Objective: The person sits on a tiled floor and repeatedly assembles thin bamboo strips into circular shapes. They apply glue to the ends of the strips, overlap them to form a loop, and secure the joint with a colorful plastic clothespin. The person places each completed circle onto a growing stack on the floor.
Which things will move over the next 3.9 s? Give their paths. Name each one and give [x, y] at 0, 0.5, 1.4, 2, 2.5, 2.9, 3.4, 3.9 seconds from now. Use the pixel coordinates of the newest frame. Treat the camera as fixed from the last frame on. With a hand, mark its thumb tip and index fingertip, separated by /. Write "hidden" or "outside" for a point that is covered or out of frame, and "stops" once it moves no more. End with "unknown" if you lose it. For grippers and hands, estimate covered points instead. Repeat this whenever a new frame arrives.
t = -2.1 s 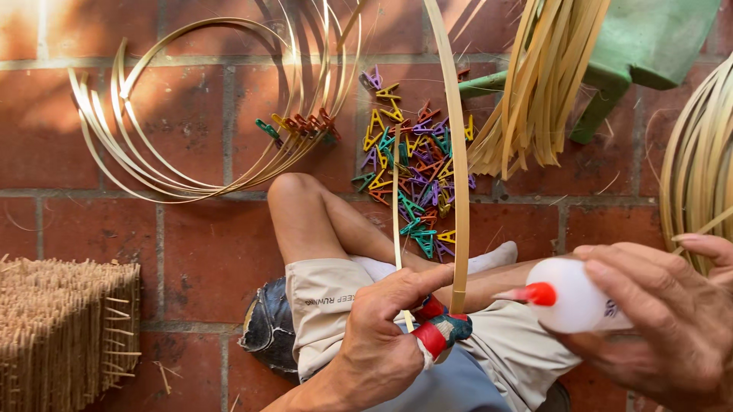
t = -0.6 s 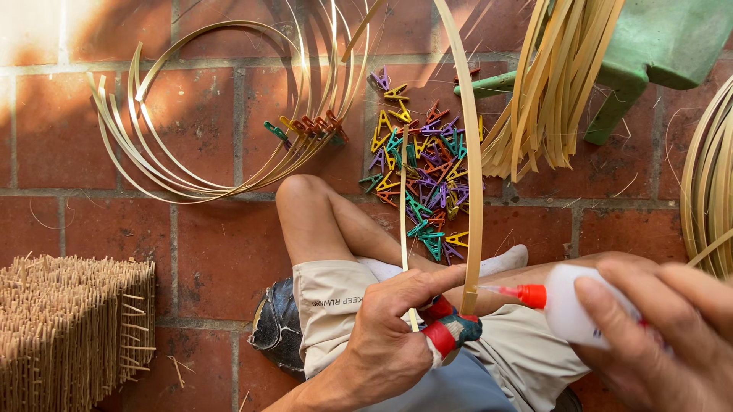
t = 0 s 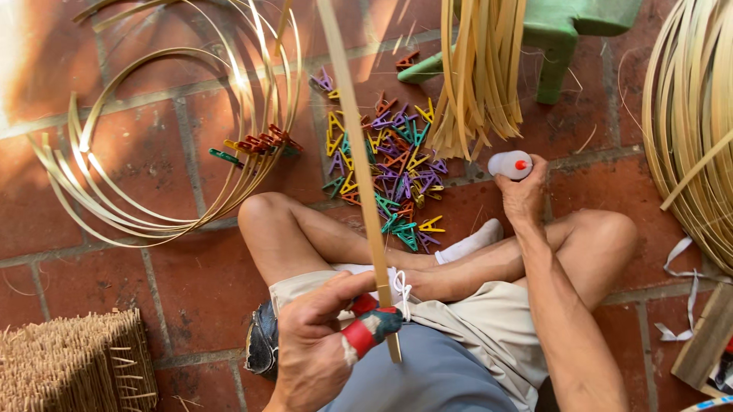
curved spliced bamboo strip: [369, 206] [375, 193] [387, 196] [347, 217] [373, 202] [377, 118] [345, 126] outside
bright yellow clothespin: [431, 224] [425, 220] [378, 313] [389, 305] [389, 311] [383, 336] [357, 348] outside
mustard yellow clothespin: hidden hidden hidden hidden [440, 179] [266, 319] [145, 359] outside
left hand: [393, 321]/[390, 279] [396, 311]/[391, 273] [396, 328]/[395, 282] [370, 328]/[364, 283] [384, 323]/[386, 298] [394, 333]/[398, 312] [356, 320]/[358, 300] outside
right hand: [498, 172]/[533, 152] [435, 222]/[431, 211] [451, 319]/[426, 289] [449, 184]/[448, 182] [449, 162]/[450, 171] [344, 312]/[311, 240] [312, 351]/[233, 251] [488, 193]/[487, 184]

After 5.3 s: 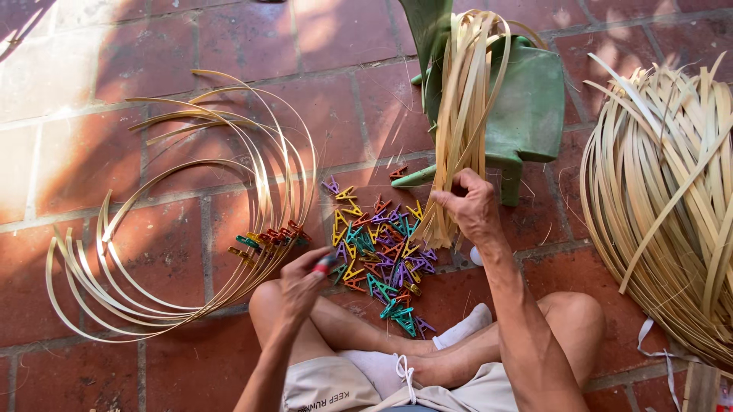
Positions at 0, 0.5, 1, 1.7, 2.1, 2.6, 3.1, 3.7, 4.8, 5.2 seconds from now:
thin bamboo strip: [449, 137] [424, 100] [505, 71] [129, 319] [307, 228] [359, 223] [359, 244] [352, 252] [324, 286] [326, 294]
thin bamboo strip: hidden hidden hidden [511, 74] [526, 86] [542, 94] [556, 113] [541, 91] [334, 180] [354, 184]
left hand: [321, 265]/[328, 247] [407, 121]/[426, 120] outside [113, 347]/[121, 271] [286, 280]/[299, 232] [357, 263]/[348, 226] [347, 284]/[348, 246] [352, 295]/[348, 260] [331, 327]/[333, 299] [347, 335]/[345, 305]
right hand: [435, 193]/[446, 194] [438, 223]/[443, 223] [456, 230]/[450, 234] [435, 177]/[435, 184] [451, 179]/[452, 170] [456, 173]/[452, 166] [487, 184]/[487, 183] [520, 152]/[520, 151] [342, 267]/[340, 247] [355, 279]/[354, 254]

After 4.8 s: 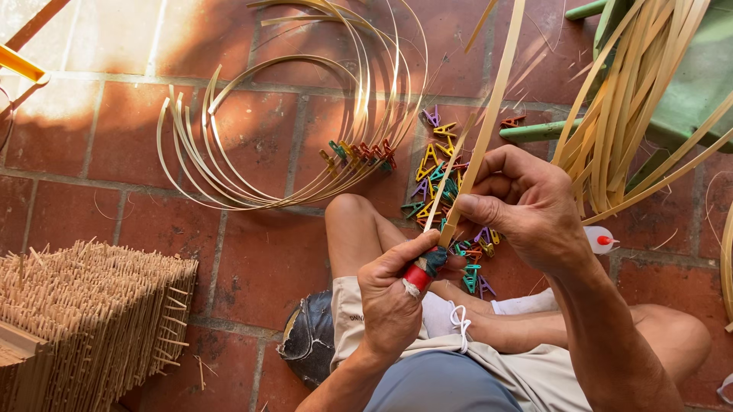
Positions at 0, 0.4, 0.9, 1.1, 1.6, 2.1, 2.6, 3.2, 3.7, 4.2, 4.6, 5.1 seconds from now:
white glue bottle with red cap: [596, 240] [596, 240] [596, 240] [596, 240] [596, 240] [598, 243] [671, 323] [660, 349] [695, 367] [645, 275] [615, 260] [628, 257]
thin bamboo strip: [433, 217] [432, 226] [447, 227] [461, 248] [493, 361] [488, 277] [471, 273] [469, 280] [471, 282] [480, 279] [507, 288] [496, 280]
thin bamboo strip: [495, 97] [518, 108] [542, 111] [512, 119] [516, 154] [520, 159] [547, 173] [561, 179] [570, 182] [567, 181] [538, 179] [532, 170]
left hand: [430, 261]/[438, 234] [443, 274]/[452, 244] [476, 287]/[475, 255] [460, 310]/[467, 275] [493, 341]/[497, 293] [505, 336]/[506, 293] [516, 353]/[519, 304] [517, 354]/[553, 304] [535, 364]/[550, 312] [519, 361]/[536, 312] [511, 368]/[519, 318] [503, 357]/[513, 309]
right hand: [467, 202]/[469, 180] [478, 220]/[481, 193] [491, 245]/[502, 203] [480, 273]/[491, 234] [512, 313]/[515, 280] [578, 230]/[630, 231] [626, 342]/[689, 300] [630, 375]/[642, 317] [664, 411]/[650, 331] [614, 281]/[652, 254] [585, 268]/[631, 263] [487, 256]/[491, 250]

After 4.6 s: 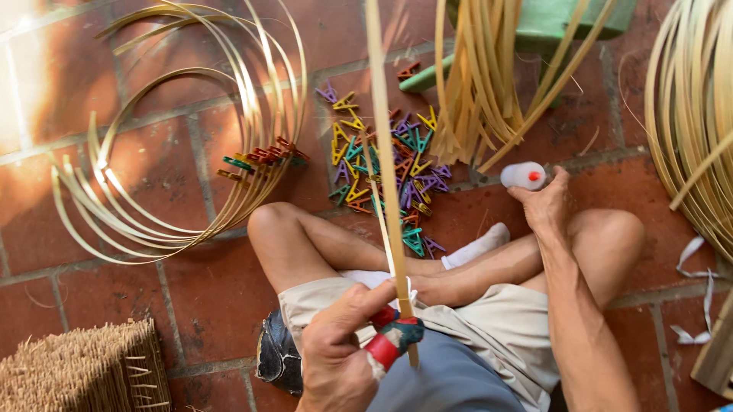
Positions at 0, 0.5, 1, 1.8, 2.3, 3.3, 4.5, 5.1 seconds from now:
thin bamboo strip: [388, 254] [368, 251] [356, 265] [389, 281] [378, 263] [324, 264] [38, 259] [113, 251]
thin bamboo strip: [383, 132] [364, 125] [370, 134] [362, 152] [365, 142] [407, 93] hidden [221, 67]
pale yellow clothespin: hidden [428, 193] [446, 295] [426, 307] [427, 298] [457, 296] hidden [225, 165]
purple clothespin: [433, 246] [433, 246] [433, 246] [433, 246] [435, 233] [430, 215] hidden [198, 177]
left hand: [410, 332]/[403, 282] [400, 325]/[393, 276] [403, 333]/[403, 286] [401, 340]/[390, 300] [400, 328]/[394, 305] [420, 320]/[422, 303] outside [215, 180]/[215, 177]
right hand: [514, 188]/[554, 169] [420, 209]/[422, 202] [470, 305]/[470, 275] [451, 237]/[447, 231] [441, 234]/[436, 224] [498, 218]/[457, 190] [509, 203]/[508, 195] [482, 229]/[488, 217]

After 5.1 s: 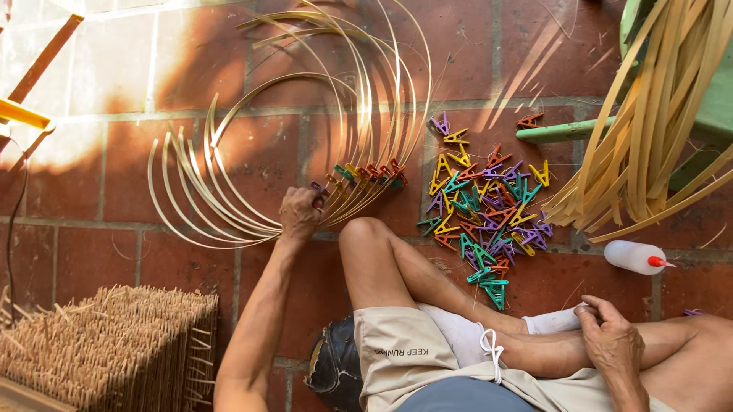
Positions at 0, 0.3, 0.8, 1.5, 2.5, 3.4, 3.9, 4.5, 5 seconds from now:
thin bamboo strip: hidden hidden outside [309, 284] [507, 314] [529, 315] [540, 323] [560, 346] [566, 322]
thin bamboo strip: hidden hidden hidden hidden [662, 185] [627, 184] [637, 186] [586, 220] [601, 188]
purple clothespin: [318, 190] [333, 185] [347, 187] stops
left hand: [321, 191]/[321, 188] [330, 190]/[336, 183] [340, 213]/[337, 199] outside [493, 365]/[488, 305] [504, 359]/[515, 309] [552, 391]/[560, 351] outside/[581, 377] outside/[584, 362]
right hand: [579, 307]/[585, 295] [594, 299]/[595, 290] [693, 180]/[691, 179] [536, 353]/[543, 344] [711, 108]/[632, 127] [698, 119]/[614, 141] [583, 344]/[560, 266] [646, 341]/[653, 297] [615, 238]/[676, 236]

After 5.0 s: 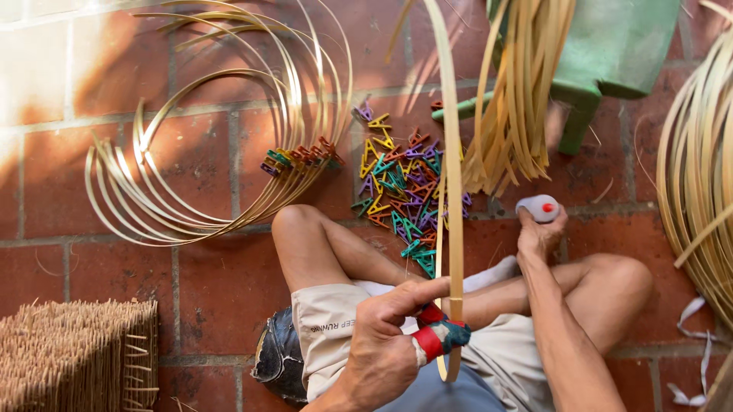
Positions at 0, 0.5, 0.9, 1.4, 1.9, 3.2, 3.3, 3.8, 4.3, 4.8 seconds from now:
white glue bottle with red cap: [537, 208] [596, 307] [637, 347] [657, 369] [571, 252] [532, 206] stops
thin bamboo strip: [440, 252] [437, 261] [432, 267] [432, 267] [440, 258] [412, 264] [409, 263] [400, 265] [427, 280] [415, 280]
thin bamboo strip: [452, 132] [481, 161] [509, 161] [516, 164] [489, 163] [450, 155] [464, 155] [492, 144] [262, 152] [399, 160]
purple clothespin: hidden hidden hidden hidden hidden [485, 316] [476, 325] [476, 335] [366, 336] [424, 335]
left hand: [460, 335]/[455, 283] [476, 347]/[477, 292] [498, 357]/[504, 297] [502, 362]/[508, 302] [478, 338]/[480, 286] [436, 348]/[441, 304] [441, 350]/[447, 307] [448, 351]/[453, 309] [316, 367]/[316, 304] [391, 363]/[389, 314]
right hand: [518, 200]/[565, 192] [562, 332]/[623, 269] [605, 375]/[615, 310] [619, 383]/[610, 334] [558, 271]/[588, 221] [517, 337]/[484, 291] [510, 351]/[468, 300] [511, 361]/[463, 306] [465, 227]/[467, 222] [467, 239]/[465, 224]

